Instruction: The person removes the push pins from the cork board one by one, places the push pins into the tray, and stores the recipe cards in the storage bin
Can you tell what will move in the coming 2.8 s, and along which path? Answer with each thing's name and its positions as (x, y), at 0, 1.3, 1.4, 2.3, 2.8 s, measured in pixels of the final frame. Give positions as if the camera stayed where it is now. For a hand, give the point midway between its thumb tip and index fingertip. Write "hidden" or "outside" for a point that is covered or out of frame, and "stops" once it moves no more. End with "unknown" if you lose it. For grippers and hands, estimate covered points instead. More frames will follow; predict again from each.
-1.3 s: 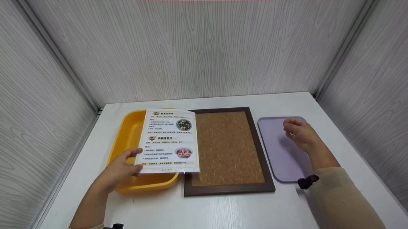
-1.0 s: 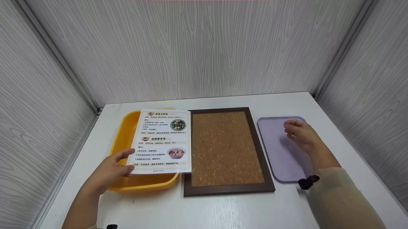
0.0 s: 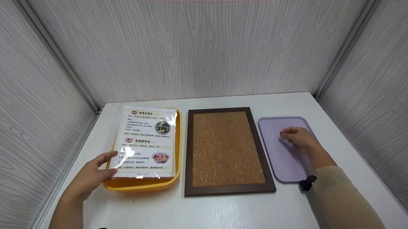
laminated recipe card: (145, 141) (145, 148) (145, 147) (149, 149) (148, 150)
right hand: (277, 131) (277, 136) (277, 135) (274, 140) (280, 142)

